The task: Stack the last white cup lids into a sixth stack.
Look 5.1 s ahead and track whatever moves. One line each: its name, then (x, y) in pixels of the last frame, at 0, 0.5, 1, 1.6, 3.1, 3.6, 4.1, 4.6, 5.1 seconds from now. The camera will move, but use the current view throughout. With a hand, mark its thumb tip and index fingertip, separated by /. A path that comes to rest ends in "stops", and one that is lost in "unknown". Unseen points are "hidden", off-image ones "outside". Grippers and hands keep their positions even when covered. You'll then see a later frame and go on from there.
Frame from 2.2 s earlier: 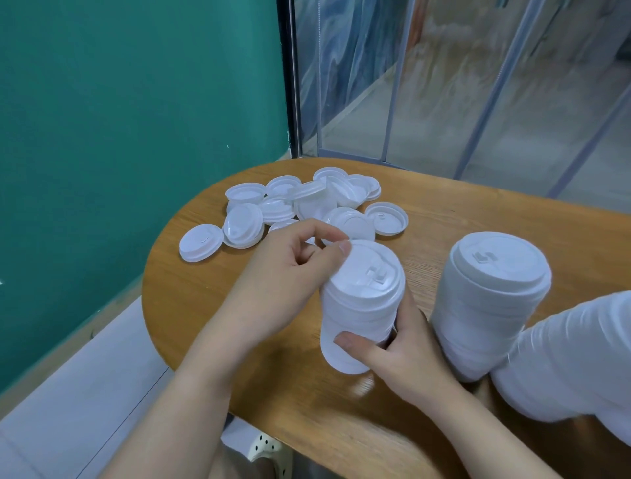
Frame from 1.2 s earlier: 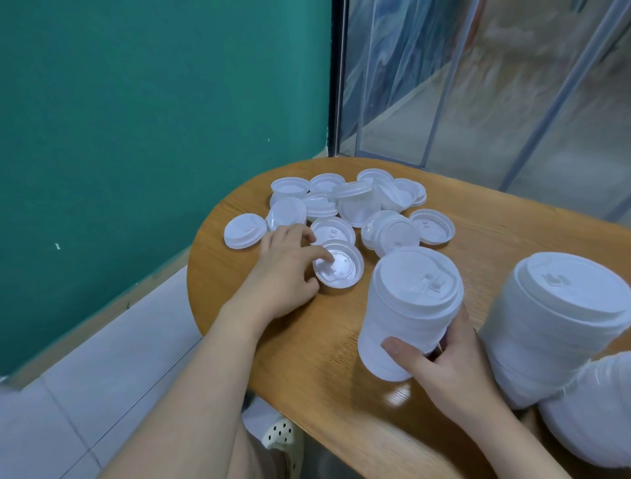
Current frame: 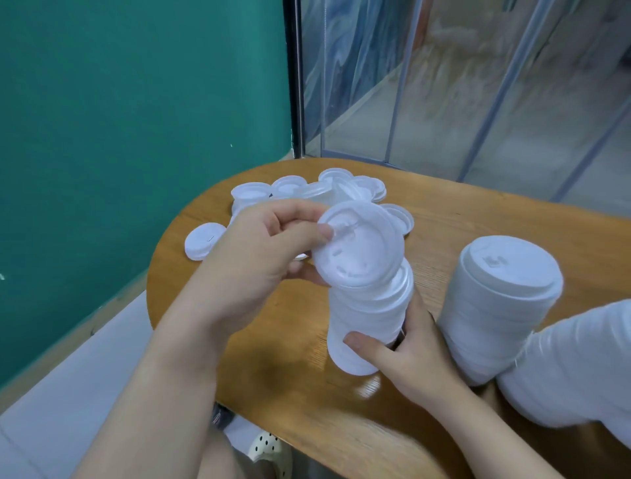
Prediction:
tall stack of white cup lids: (367, 318) (369, 311) (370, 310) (372, 307) (371, 303) (370, 308) stops
white cup lid: (358, 245) (369, 265) (375, 266) (376, 266) (380, 268) (376, 270) (376, 269) hidden hidden
white cup lid: (294, 231) (294, 231) (294, 231) (294, 231) (281, 241) (278, 276) (288, 243) (365, 253) (374, 260)
left hand: (331, 233)/(341, 227) (350, 247)/(353, 259) (367, 246)/(367, 224) (394, 306)/(385, 233) (286, 246)/(284, 249) (258, 246)/(267, 250) (270, 230)/(262, 226) (341, 239)/(338, 239) (363, 241)/(358, 239)

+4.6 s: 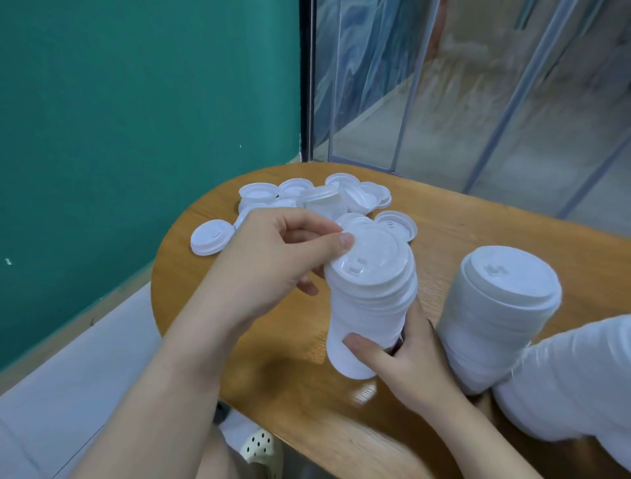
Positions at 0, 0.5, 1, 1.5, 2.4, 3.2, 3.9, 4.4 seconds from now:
tall stack of white cup lids: (369, 310) (370, 310) (370, 309) (372, 309) (372, 310) (533, 444) (542, 444) (542, 444)
white cup lid: (368, 255) (376, 262) (378, 263) (381, 266) (382, 268) (604, 428) outside outside
left hand: (345, 240)/(342, 240) (367, 244)/(362, 242) (392, 316)/(383, 235) (393, 328)/(386, 235) (328, 341)/(353, 314) outside/(489, 447) (283, 391)/(289, 347) (276, 340)/(272, 282)
right hand: (345, 336)/(366, 273) (346, 337)/(367, 270) (345, 338)/(366, 277) (346, 337)/(369, 275) (341, 364)/(376, 307) outside/(531, 471) outside (329, 340)/(370, 305)

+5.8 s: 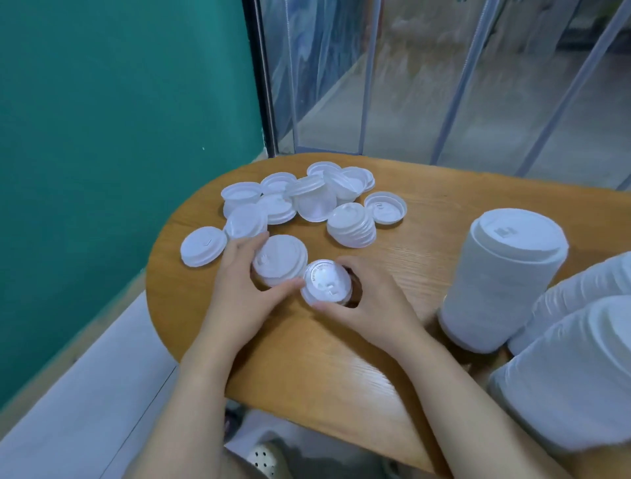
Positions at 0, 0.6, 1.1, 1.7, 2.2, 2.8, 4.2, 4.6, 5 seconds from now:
white cup lid: (326, 283) (335, 303) (334, 305) (328, 302) (324, 303) hidden hidden hidden hidden
white cup lid: (280, 259) (316, 280) (325, 287) (328, 286) (325, 288) hidden hidden hidden hidden
white cup lid: (348, 218) (348, 218) (348, 218) (349, 218) (321, 245) (327, 280) (333, 278) stops
white cup lid: hidden hidden hidden hidden (351, 223) (351, 223) (351, 223) (347, 221) (321, 241)
left hand: (302, 280)/(270, 232) (321, 308)/(312, 253) (328, 296)/(327, 261) (361, 233)/(350, 199) (334, 266)/(321, 221) (336, 309)/(331, 258) (339, 225)/(336, 206) (354, 235)/(342, 205) (323, 262)/(313, 221)
right hand: (313, 305)/(328, 269) (320, 318)/(333, 272) (320, 316)/(332, 270) (324, 307)/(335, 268) (321, 312)/(331, 269) (323, 310)/(333, 269) (328, 306)/(334, 265) stops

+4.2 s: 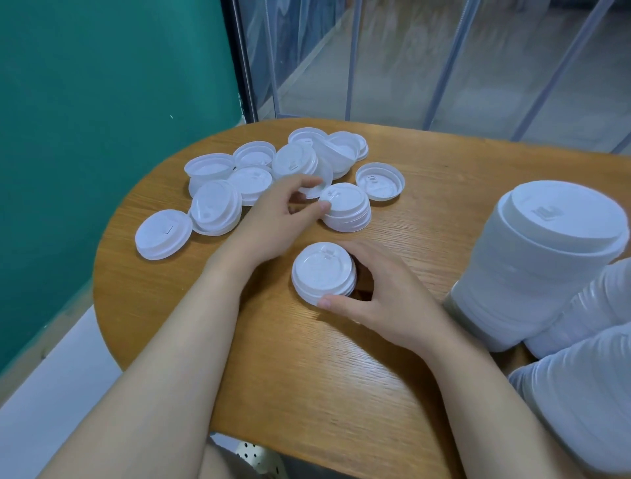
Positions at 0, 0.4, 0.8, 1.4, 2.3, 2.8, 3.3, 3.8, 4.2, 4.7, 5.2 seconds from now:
white cup lid: (344, 201) (338, 198) (307, 225) (321, 263) (325, 264) (325, 261) hidden hidden hidden hidden hidden
white cup lid: hidden hidden (336, 207) (336, 207) (336, 207) (334, 202) (317, 258) (324, 260) (324, 262) (326, 262) (337, 260)
left hand: (328, 202)/(324, 179) (346, 214)/(331, 178) (311, 249)/(297, 199) (321, 288)/(322, 239) (316, 211)/(313, 192) (340, 222)/(327, 180) (322, 282)/(314, 232) (330, 271)/(327, 233) (331, 278)/(327, 238) (311, 217)/(322, 215) (348, 229)/(340, 192)
right hand: (317, 301)/(323, 251) (318, 299)/(324, 250) (315, 299)/(320, 249) (311, 299)/(320, 247) (315, 301)/(325, 247) (315, 302)/(324, 244) (313, 303)/(323, 246) (313, 302)/(321, 245) (312, 308)/(324, 246) (315, 298)/(327, 239) (328, 299)/(336, 244)

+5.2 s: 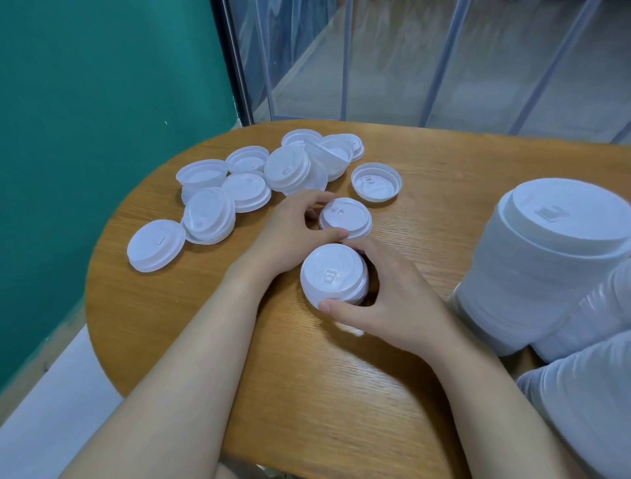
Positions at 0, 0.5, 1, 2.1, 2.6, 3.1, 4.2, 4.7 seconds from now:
white cup lid: (345, 218) (348, 218) (326, 207) (323, 266) (282, 267) (265, 269) hidden hidden
white cup lid: (208, 212) (208, 212) (208, 212) (208, 212) (208, 212) (204, 208) (275, 266) (275, 266)
left hand: (346, 234)/(336, 195) (356, 236)/(348, 190) (333, 225)/(316, 181) (319, 276)/(314, 241) (206, 216)/(193, 198) (226, 219)/(189, 188) (284, 279)/(278, 233) (285, 284)/(276, 236)
right hand: (325, 308)/(332, 250) (322, 310)/(332, 251) (320, 308)/(331, 252) (309, 313)/(324, 248) (279, 299)/(286, 255) (267, 309)/(273, 270) (271, 315)/(281, 237) (268, 307)/(273, 246)

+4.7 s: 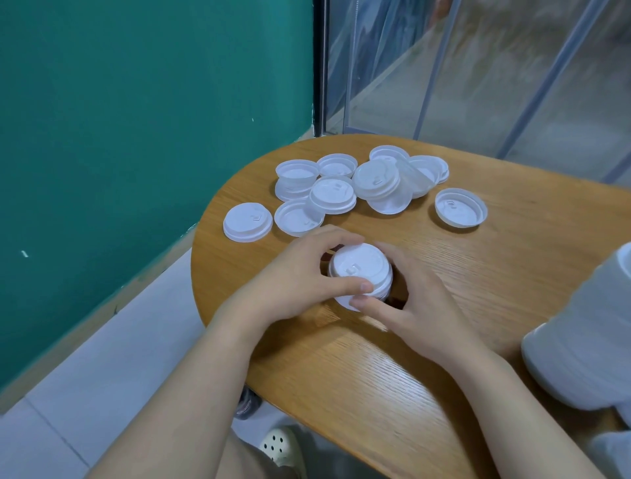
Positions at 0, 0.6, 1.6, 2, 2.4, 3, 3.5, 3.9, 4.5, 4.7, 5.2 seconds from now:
white cup lid: (247, 222) (250, 224) (360, 264) (360, 264) (361, 267) (360, 265) (362, 265) (362, 264) hidden hidden hidden
white cup lid: (299, 217) (299, 217) (299, 217) (299, 217) (299, 217) (300, 216) (290, 254) (311, 211) (352, 251) (362, 260) (362, 262)
left hand: (368, 285)/(364, 240) (267, 231)/(233, 192) (374, 288)/(363, 240) (372, 273)/(363, 240) (362, 272)/(360, 244) (326, 225)/(286, 190) (321, 269)/(290, 228) (333, 244)/(301, 187) (357, 286)/(334, 236) (357, 296)/(346, 248) (350, 271)/(351, 244)

